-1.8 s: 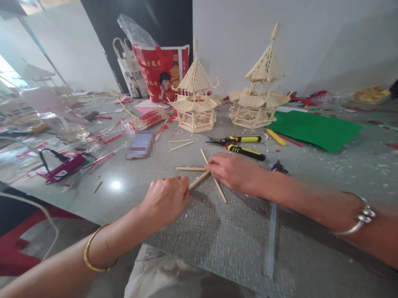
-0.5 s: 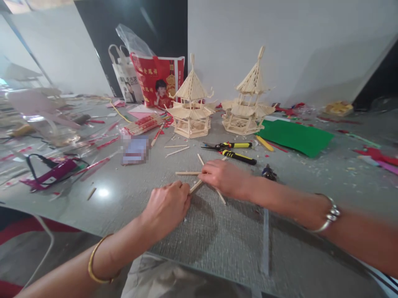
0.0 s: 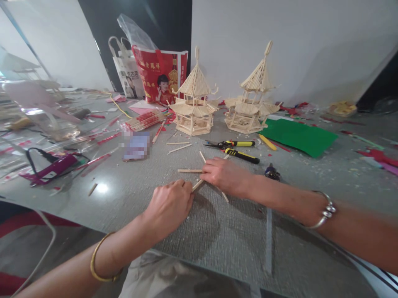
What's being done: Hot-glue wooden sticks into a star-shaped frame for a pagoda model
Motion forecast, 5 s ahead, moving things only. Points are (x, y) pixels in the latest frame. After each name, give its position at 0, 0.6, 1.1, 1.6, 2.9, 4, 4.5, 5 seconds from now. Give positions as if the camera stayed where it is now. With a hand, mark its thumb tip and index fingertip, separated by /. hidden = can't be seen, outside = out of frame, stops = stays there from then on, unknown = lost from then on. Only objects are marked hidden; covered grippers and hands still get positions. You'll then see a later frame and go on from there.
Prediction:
short wooden stick: (178, 143) (178, 143) (178, 143) (178, 143) (210, 186) (197, 177) (184, 142) (190, 145)
left hand: (189, 193)/(187, 197) (186, 194)/(186, 196) (180, 170)/(178, 173) (177, 161)/(177, 164) (212, 190)/(207, 194) (195, 178)/(192, 178) (179, 146)/(178, 147) (191, 148)/(188, 150)
right hand: (205, 180)/(207, 182) (207, 176)/(207, 178) (231, 174)/(233, 176) unknown

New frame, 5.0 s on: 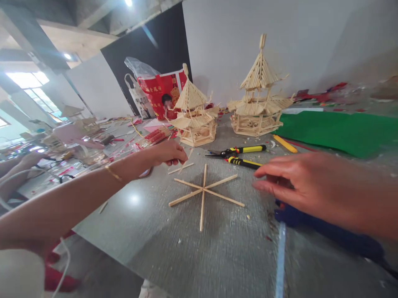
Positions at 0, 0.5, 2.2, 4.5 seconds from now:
short wooden stick: (186, 161) (196, 212) (173, 167) (159, 139)
left hand: (187, 163)/(184, 166) (199, 206)/(194, 212) (175, 165)/(178, 165) (161, 131)/(154, 134)

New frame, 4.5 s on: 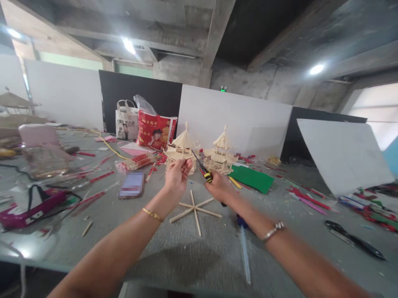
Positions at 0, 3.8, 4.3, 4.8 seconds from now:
short wooden stick: (186, 164) (199, 206) (194, 213) (186, 214)
left hand: (186, 159)/(183, 160) (206, 217)/(202, 222) (194, 216)/(189, 221) (179, 223)/(173, 228)

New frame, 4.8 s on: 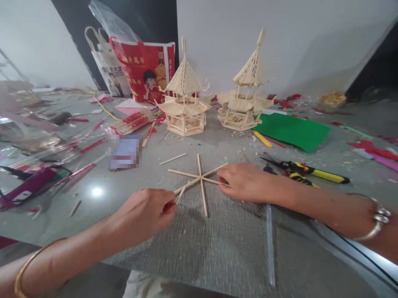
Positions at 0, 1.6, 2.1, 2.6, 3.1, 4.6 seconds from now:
star-shaped wooden stick frame: (201, 178) (193, 183) (193, 183) (198, 184) (202, 173) (200, 172)
short wooden stick: (181, 194) (167, 157) (158, 183) (164, 176) (180, 155) (170, 155)
blue hot glue gun: (271, 172) (266, 198) (240, 168) (235, 172) (250, 176) (226, 180)
left hand: (171, 207)/(162, 215) (170, 159)/(168, 166) (159, 186)/(158, 191) (168, 178)/(166, 180) (182, 160)/(182, 161) (172, 157)/(170, 160)
right hand: (222, 183)/(224, 185) (257, 211)/(264, 209) (230, 179)/(230, 174) (227, 182)/(232, 182) (239, 189)/(250, 192) (217, 188)/(228, 198)

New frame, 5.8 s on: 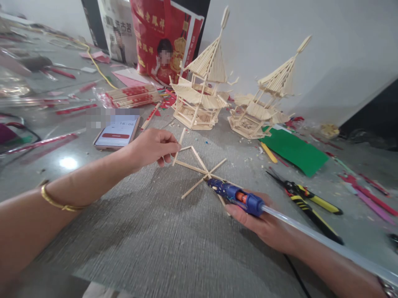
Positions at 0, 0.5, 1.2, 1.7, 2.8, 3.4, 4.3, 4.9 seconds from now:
short wooden stick: (179, 147) (180, 147) (180, 148) (181, 150) (185, 172) (196, 183) stops
blue hot glue gun: (239, 196) (236, 203) (228, 222) (222, 233) (275, 192) (274, 203) (278, 205) (279, 205)
left hand: (181, 149)/(178, 153) (181, 149)/(177, 154) (182, 151)/(179, 154) (182, 153)/(180, 156) (187, 172)/(181, 175) (196, 181)/(189, 184) stops
right hand: (231, 207)/(242, 218) (226, 212)/(241, 221) (218, 229)/(234, 234) (212, 239)/(230, 240) (256, 202)/(274, 203) (255, 213)/(265, 199) (261, 216)/(265, 199) (261, 216)/(267, 198)

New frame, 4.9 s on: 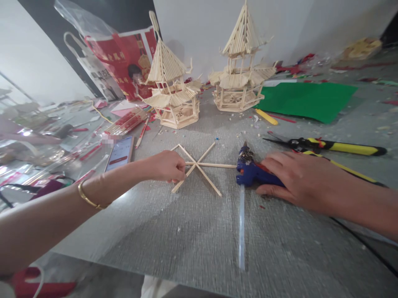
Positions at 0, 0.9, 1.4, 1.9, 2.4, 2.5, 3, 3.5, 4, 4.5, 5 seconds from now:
short wooden stick: (182, 179) (183, 178) (188, 175) (181, 176) (176, 177) (176, 177) (173, 181) (172, 186) (174, 182) (177, 179) (180, 185)
blue hot glue gun: (255, 174) (253, 174) (243, 169) (234, 163) stops
left hand: (183, 179)/(178, 182) (183, 178)/(177, 181) (184, 184)/(179, 179) (169, 185)/(168, 190) (164, 186)/(167, 188) (164, 185)/(165, 189) (165, 188)/(162, 190) (171, 197)/(160, 196) (140, 195)/(142, 203) (168, 164)/(172, 163) (167, 168)/(166, 173)
right hand: (255, 189)/(263, 169) (253, 184)/(254, 162) (217, 168)/(218, 167) (206, 166)/(210, 168) (191, 167)/(194, 169) (190, 169)/(193, 170) (186, 176)/(189, 176) (183, 178)/(186, 179) (193, 182)/(194, 183) (205, 196)/(212, 194) (208, 186)/(211, 190)

